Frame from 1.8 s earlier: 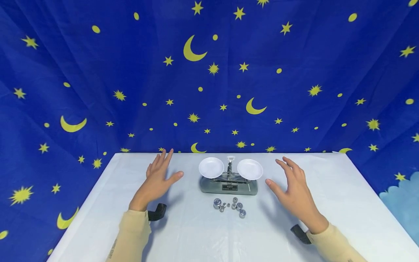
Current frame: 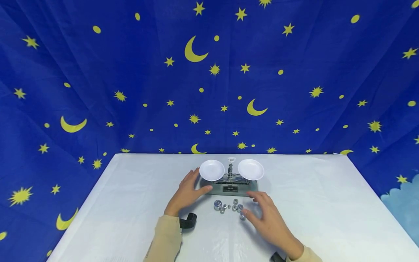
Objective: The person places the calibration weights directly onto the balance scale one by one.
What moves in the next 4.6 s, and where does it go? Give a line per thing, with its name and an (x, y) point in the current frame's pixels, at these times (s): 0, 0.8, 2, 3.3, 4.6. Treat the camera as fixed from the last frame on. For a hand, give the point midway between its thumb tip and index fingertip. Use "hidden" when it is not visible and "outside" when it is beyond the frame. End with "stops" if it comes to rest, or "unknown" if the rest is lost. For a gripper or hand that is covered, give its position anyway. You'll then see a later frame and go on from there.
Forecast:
medium steel calibration weight: (242, 216) (242, 216) (242, 215) (244, 208) (244, 192)
left hand: (204, 177) (207, 181) stops
right hand: (243, 202) (241, 212) (241, 214) (241, 206) (240, 191)

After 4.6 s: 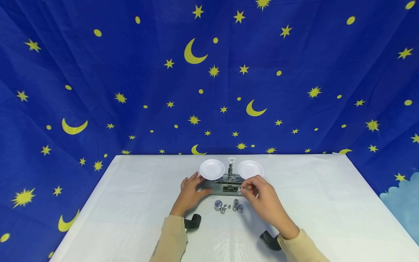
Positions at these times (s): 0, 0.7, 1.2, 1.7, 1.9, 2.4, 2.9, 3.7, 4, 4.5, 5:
medium steel calibration weight: (244, 191) (245, 181) (246, 174) (247, 170) (248, 168) stops
right hand: (240, 191) (242, 180) (244, 173) (245, 168) (245, 167) (248, 164) (250, 165) (249, 165) (249, 164) (250, 162) (246, 166)

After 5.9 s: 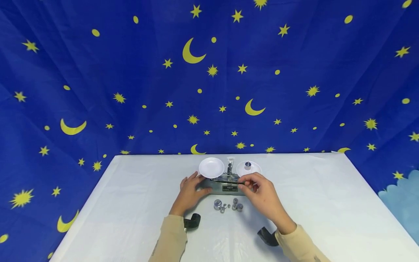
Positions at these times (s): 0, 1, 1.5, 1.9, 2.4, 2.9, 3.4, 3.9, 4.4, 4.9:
right hand: (238, 186) (238, 200) (237, 202) (237, 203) (236, 205) (237, 207) (237, 207) (238, 206) (239, 205) (240, 204)

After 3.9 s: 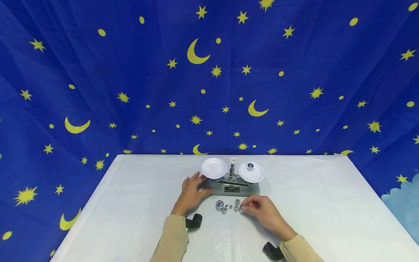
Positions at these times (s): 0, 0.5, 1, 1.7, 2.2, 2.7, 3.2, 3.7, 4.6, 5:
medium steel calibration weight: (242, 209) (243, 207) (243, 206) (247, 201) (250, 195) (253, 188) (255, 182) (256, 177) (256, 173) (256, 172)
right hand: (240, 207) (241, 206) (242, 205) (245, 200) (249, 195) (252, 187) (254, 181) (255, 176) (256, 171) (256, 169)

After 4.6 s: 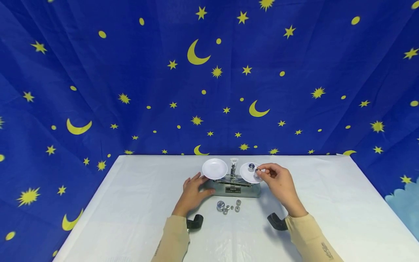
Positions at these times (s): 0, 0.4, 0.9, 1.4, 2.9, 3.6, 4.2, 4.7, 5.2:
right hand: (257, 171) (257, 170) (258, 169) (258, 169) (254, 172) (247, 181) (242, 188) (239, 195) (235, 200)

